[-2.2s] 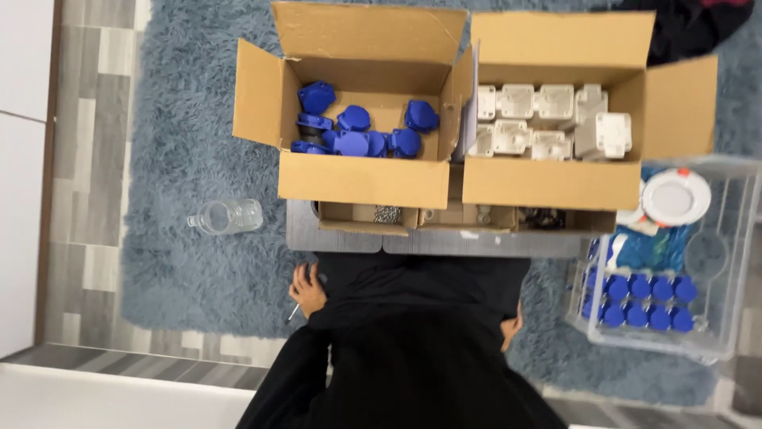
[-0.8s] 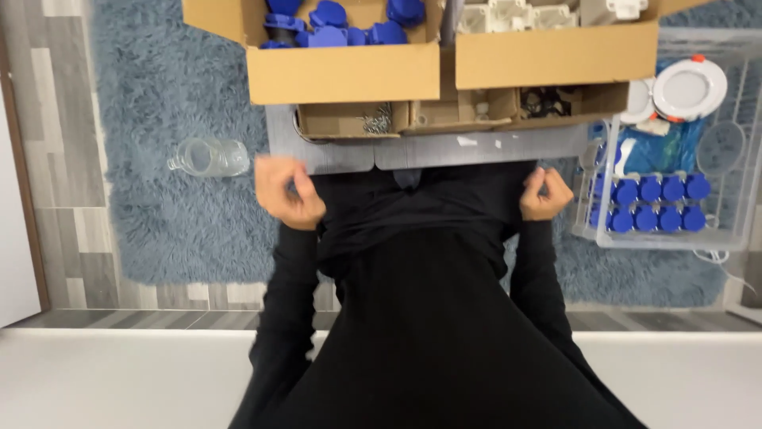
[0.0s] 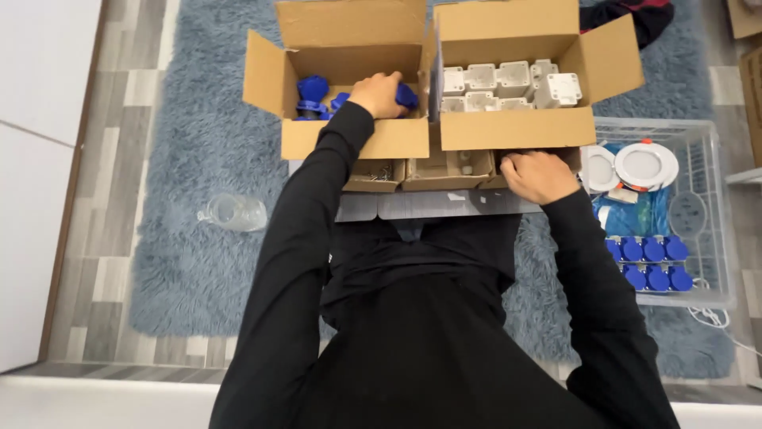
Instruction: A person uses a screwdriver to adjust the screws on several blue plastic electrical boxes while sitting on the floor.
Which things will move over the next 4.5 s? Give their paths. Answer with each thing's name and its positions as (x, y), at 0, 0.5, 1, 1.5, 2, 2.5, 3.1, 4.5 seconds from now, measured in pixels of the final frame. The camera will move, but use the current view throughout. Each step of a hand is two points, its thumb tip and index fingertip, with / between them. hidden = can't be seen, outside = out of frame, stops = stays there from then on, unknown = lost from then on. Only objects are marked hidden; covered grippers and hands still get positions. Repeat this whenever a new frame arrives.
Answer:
blue socket with flip lid: (406, 95) (403, 89) (408, 77) (413, 183) (415, 215) (421, 201) stops
black rubber gasket: hidden hidden hidden hidden hidden (524, 172) (437, 205) (425, 202)
left hand: (401, 112)/(396, 80) (395, 100)/(403, 72) (394, 98)/(394, 74) (408, 204)/(413, 158) (413, 229)/(418, 198) (426, 210)/(424, 184) (430, 227)/(417, 190) (419, 207)/(419, 205)
right hand: (510, 164)/(515, 172) (497, 152)/(508, 156) (498, 151)/(501, 150) (500, 157)/(516, 162) (538, 167)/(535, 144) (531, 179)/(535, 174) (450, 209)/(449, 206) (435, 204)/(433, 202)

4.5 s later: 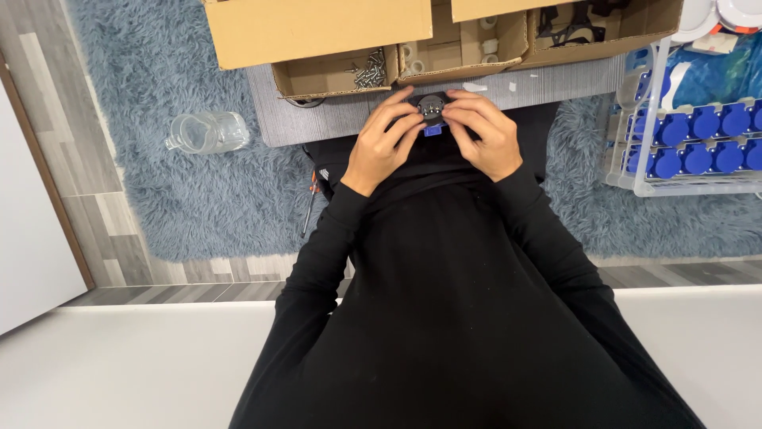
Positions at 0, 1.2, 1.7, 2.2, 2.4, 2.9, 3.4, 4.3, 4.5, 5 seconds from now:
blue socket with flip lid: (431, 113) (431, 120) (430, 121) (443, 130) (444, 130) (444, 135) stops
black rubber gasket: (431, 110) (431, 122) (430, 121) (443, 132) (444, 132) (444, 137) (443, 147) (445, 140) stops
left hand: (423, 118)/(423, 114) (420, 136)/(423, 134) (435, 146)/(416, 134) (444, 155)/(426, 138) (444, 153)/(433, 126) (452, 162)/(440, 118) (428, 133)/(430, 122) (447, 174)/(440, 113) (444, 169)/(432, 114) (451, 164)/(437, 114)
right hand: (445, 110)/(441, 109) (448, 128)/(445, 127) (448, 130)/(444, 130) (458, 111)/(451, 107) (460, 115)/(456, 106) (462, 119)/(460, 112) (459, 130)/(456, 120) outside outside outside

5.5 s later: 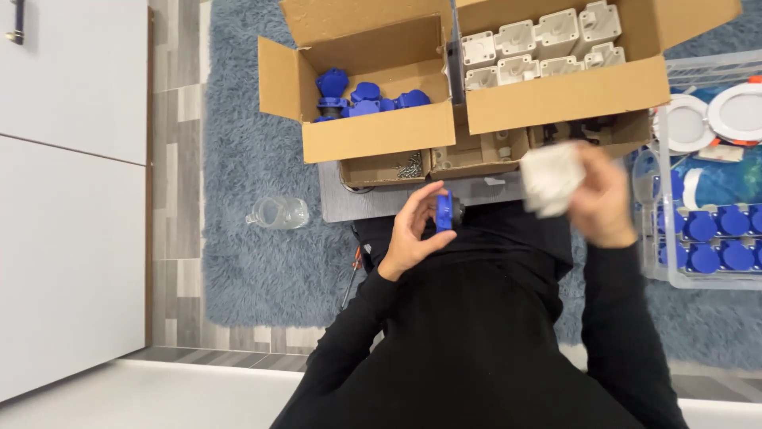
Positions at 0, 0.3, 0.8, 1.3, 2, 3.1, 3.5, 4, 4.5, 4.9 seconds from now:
blue socket with flip lid: (448, 212) (460, 223) (465, 228) (461, 230) (441, 229) (435, 222) (429, 220) (419, 218) (423, 219) (426, 220)
white plastic socket housing: (551, 179) (483, 223) (482, 226) (479, 226) (443, 208) (439, 204) (435, 201) (428, 201) stops
small white threaded plug: hidden hidden hidden hidden hidden hidden (453, 159) (462, 205) (453, 209) (454, 207)
left hand: (460, 237)/(442, 183) (476, 253)/(457, 200) (474, 253)/(467, 207) (468, 259)/(464, 205) (458, 242)/(442, 196) (451, 225)/(433, 193) (446, 221)/(427, 190) (429, 208)/(425, 185) (432, 208)/(424, 184) (437, 211)/(424, 186)
right hand: (552, 195)/(564, 153) (489, 246)/(489, 197) (482, 247)/(479, 204) (480, 248)/(475, 206) (484, 179)/(479, 158) (448, 166)/(462, 182) (458, 166)/(459, 159) (463, 214)/(462, 201) stops

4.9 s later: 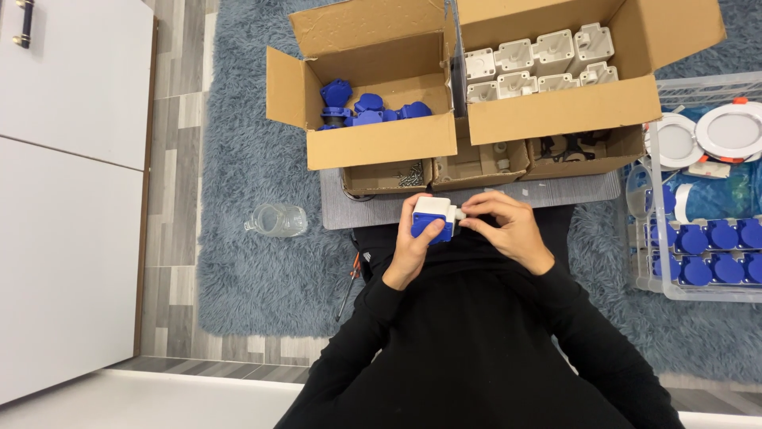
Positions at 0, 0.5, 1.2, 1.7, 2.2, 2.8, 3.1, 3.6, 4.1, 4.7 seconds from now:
blue socket with flip lid: (432, 228) (435, 228) (451, 242) (432, 228) (459, 214) (448, 204) stops
white plastic socket housing: (435, 207) (437, 207) (447, 222) (432, 208) (444, 219) (442, 217) (449, 223) stops
orange-handled screwdriver: (352, 280) (352, 280) (352, 280) (352, 280) (354, 263) (355, 251) (352, 271) (451, 272) (499, 250) (557, 201)
left hand: (443, 219)/(429, 195) (448, 222)/(433, 194) (472, 247)/(439, 206) (447, 223)/(428, 199) (400, 264)/(392, 255) (361, 264)/(357, 254) (356, 260)/(351, 254) (462, 277)/(468, 265) (455, 257)/(465, 254) (499, 321)/(512, 305)
right hand: (464, 221)/(463, 211) (461, 224)/(462, 214) (468, 210)/(463, 225) (458, 232)/(455, 208) (457, 231)/(460, 196) (448, 224)/(457, 187) (476, 226)/(490, 187) (463, 275)/(457, 243) (513, 247)/(526, 226) (630, 203)/(674, 182)

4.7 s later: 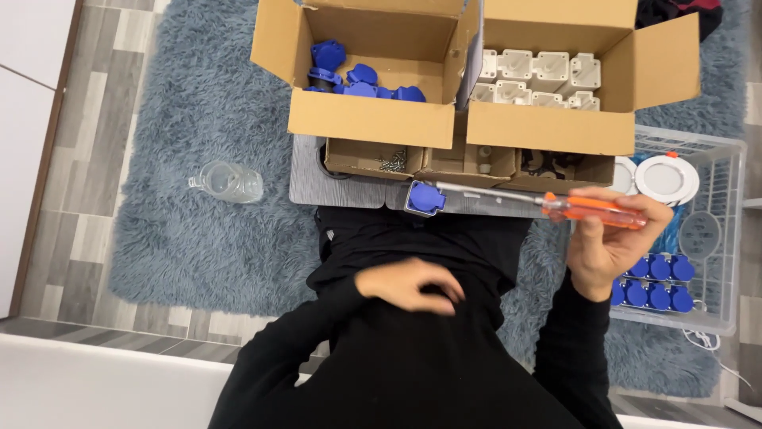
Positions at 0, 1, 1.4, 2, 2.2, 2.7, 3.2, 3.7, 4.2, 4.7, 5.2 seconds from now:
orange-handled screwdriver: (548, 203) (423, 153) (432, 154) (484, 180) (489, 185) (498, 185) (502, 188) (497, 189) (520, 184) (544, 172) (511, 158)
small metal screw: hidden hidden hidden (391, 158) (384, 165) (387, 167) (384, 170) (382, 169) (403, 190) (448, 184) (448, 183)
left hand: (445, 311)/(458, 296) (457, 310)/(466, 309) (459, 307)/(468, 302) (383, 174)/(372, 148) (389, 176)/(391, 150) (375, 167)/(386, 161) (372, 167)/(379, 161) (370, 167)/(378, 164) (397, 195)/(397, 189) (442, 220)/(437, 193) (441, 213)/(428, 188)
right hand: (588, 218)/(626, 207) (434, 175)/(449, 164) (431, 172)/(443, 161) (514, 196)/(541, 191) (516, 197)/(543, 194) (523, 196)/(549, 194) (526, 198)/(553, 196) (521, 201)/(551, 199) (542, 189)/(609, 156) (551, 175)/(636, 146) (517, 167)/(568, 129)

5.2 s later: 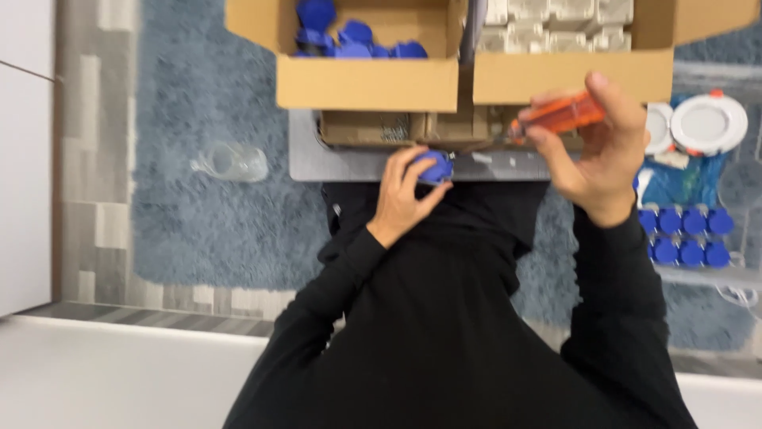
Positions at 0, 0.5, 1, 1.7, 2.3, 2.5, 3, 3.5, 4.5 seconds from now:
orange-handled screwdriver: (524, 129) (517, 129) (483, 137) (476, 138) (486, 138) (487, 143) (483, 138) (481, 143) (477, 143)
small metal screw: (452, 155) (450, 154) (451, 163) (452, 170) (452, 168) (451, 173) (448, 165) (449, 170) hidden
right hand: (530, 130)/(591, 82) (522, 129)/(583, 79) (495, 144)/(500, 92) (487, 140)/(470, 95) (461, 138)/(485, 82) (495, 148)/(472, 93) (447, 134)/(480, 83) (494, 156)/(478, 98) (472, 156)/(464, 104)

